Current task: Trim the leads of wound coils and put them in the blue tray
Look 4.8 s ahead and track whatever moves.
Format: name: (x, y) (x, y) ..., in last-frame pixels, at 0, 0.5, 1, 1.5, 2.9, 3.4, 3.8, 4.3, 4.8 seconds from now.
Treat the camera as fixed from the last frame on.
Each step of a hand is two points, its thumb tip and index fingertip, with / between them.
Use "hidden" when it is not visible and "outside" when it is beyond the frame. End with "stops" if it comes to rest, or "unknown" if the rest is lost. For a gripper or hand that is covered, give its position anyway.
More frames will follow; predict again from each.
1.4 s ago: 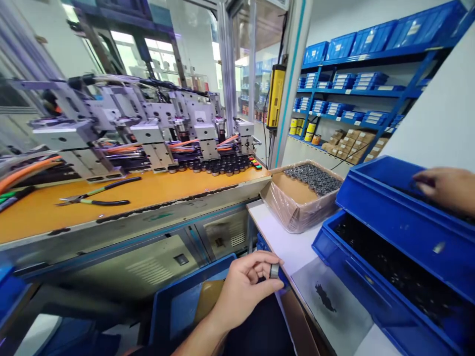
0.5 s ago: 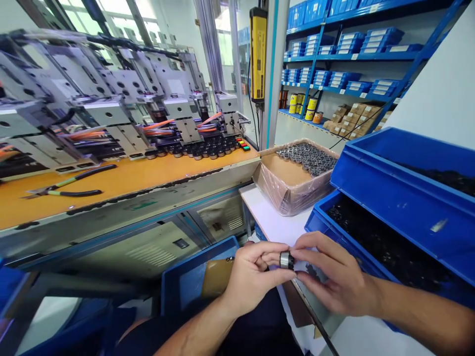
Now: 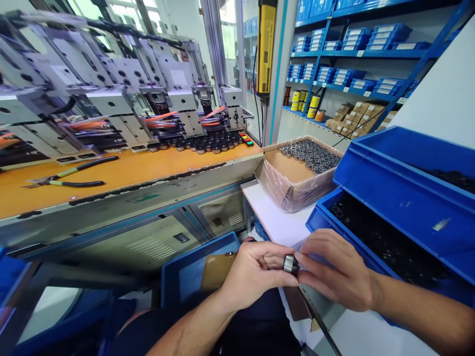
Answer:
black plastic end cap: (295, 266) (295, 255) (292, 252) (297, 254) hidden hidden hidden hidden hidden
silver metal stator core: hidden hidden hidden hidden hidden hidden hidden (260, 233) (279, 256)
black plastic end cap: hidden hidden hidden hidden hidden hidden hidden (302, 219) (285, 256)
left hand: (299, 288)/(294, 252) (305, 281)/(297, 249) (302, 270)/(291, 251) (293, 268)/(295, 252) (216, 145)/(213, 134) (291, 160)/(288, 155) (295, 159)/(292, 158) (269, 252)/(265, 226) (290, 278)/(286, 245)
right hand: (301, 274)/(297, 263) (304, 267)/(295, 258) (301, 266)/(293, 257) (307, 262)/(297, 254) (339, 225)/(340, 237) (340, 233)/(343, 240) (341, 225)/(338, 233) (307, 228)/(305, 229) (293, 263)/(288, 262)

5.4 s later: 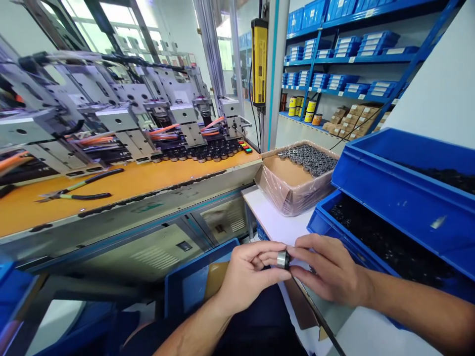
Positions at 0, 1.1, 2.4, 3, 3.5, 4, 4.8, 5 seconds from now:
silver metal stator core: (281, 259) (278, 258) (260, 251) (260, 247) (270, 245) (285, 250) (290, 259) (291, 260)
black plastic end cap: (287, 260) (284, 259) (265, 248) (256, 247) hidden hidden hidden hidden
black plastic end cap: hidden hidden hidden hidden (304, 219) (292, 250) (297, 260) (293, 253)
left hand: (294, 282)/(287, 249) (290, 277)/(284, 246) (273, 265)/(265, 251) (273, 270)/(269, 241) (281, 261)/(276, 237) (296, 266)/(290, 239) (302, 277)/(293, 249) (300, 278)/(294, 249)

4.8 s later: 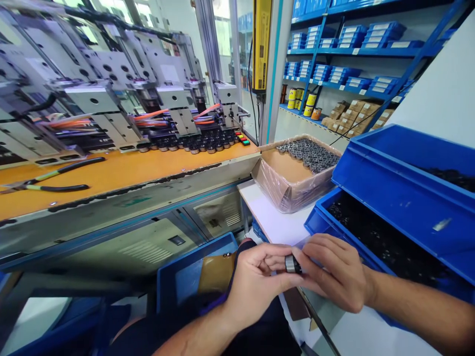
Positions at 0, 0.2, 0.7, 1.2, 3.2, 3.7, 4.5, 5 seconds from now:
black plastic end cap: (297, 265) (294, 258) (289, 255) (291, 249) hidden hidden hidden hidden
silver metal stator core: hidden hidden hidden hidden hidden hidden (250, 249) (277, 262)
black plastic end cap: hidden hidden hidden hidden hidden hidden (288, 235) (283, 262)
left hand: (303, 284)/(293, 253) (300, 285)/(295, 255) (302, 281)/(291, 252) (287, 264)/(288, 241) (273, 156)/(270, 153) (289, 154)/(285, 152) (255, 261)/(256, 240) (287, 282)/(283, 252)
right hand: (299, 274)/(293, 259) (303, 269)/(290, 258) (301, 267)/(289, 259) (300, 259)/(291, 251) unknown

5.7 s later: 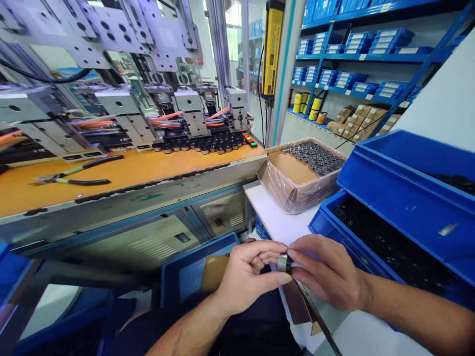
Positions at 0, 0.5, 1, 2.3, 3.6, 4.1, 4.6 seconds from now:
silver metal stator core: (283, 263) (282, 262) (283, 264) (283, 262) hidden hidden (269, 254)

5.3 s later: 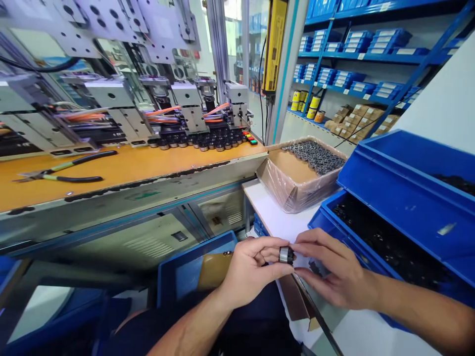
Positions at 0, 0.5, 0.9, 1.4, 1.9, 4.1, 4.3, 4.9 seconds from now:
silver metal stator core: (284, 255) (287, 263) (292, 263) (291, 264) (296, 260) hidden hidden hidden
black plastic end cap: (291, 256) (294, 265) (300, 264) (290, 255) (296, 254) hidden hidden hidden
left hand: (296, 275)/(292, 245) (299, 285)/(295, 252) (309, 284)/(296, 253) (301, 277)/(296, 251) (300, 273)/(292, 247) (290, 154)/(286, 150) (291, 152)/(286, 148) (271, 231)/(271, 216)
right hand: (302, 266)/(292, 251) (300, 275)/(296, 259) (301, 273)/(298, 258) (304, 266)/(299, 261) (305, 264)/(297, 255) unknown

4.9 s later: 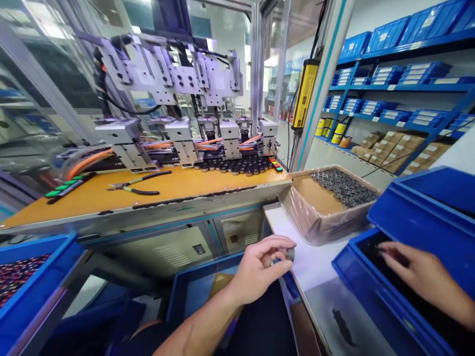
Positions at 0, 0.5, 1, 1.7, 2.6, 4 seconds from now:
silver metal stator core: (289, 254) (296, 313) (313, 309) (314, 315) (314, 316) (311, 318)
black plastic end cap: hidden (316, 313) (322, 314) (321, 319) (322, 320) (320, 325)
left hand: (294, 266)/(294, 250) (305, 341)/(301, 301) (326, 340)/(319, 295) (329, 347)/(323, 301) (329, 353)/(325, 306) outside/(321, 307)
right hand: (382, 254)/(377, 251) (327, 315)/(318, 314) (332, 312)/(320, 306) (330, 322)/(320, 309) (329, 328)/(321, 310) (328, 336)/(320, 317)

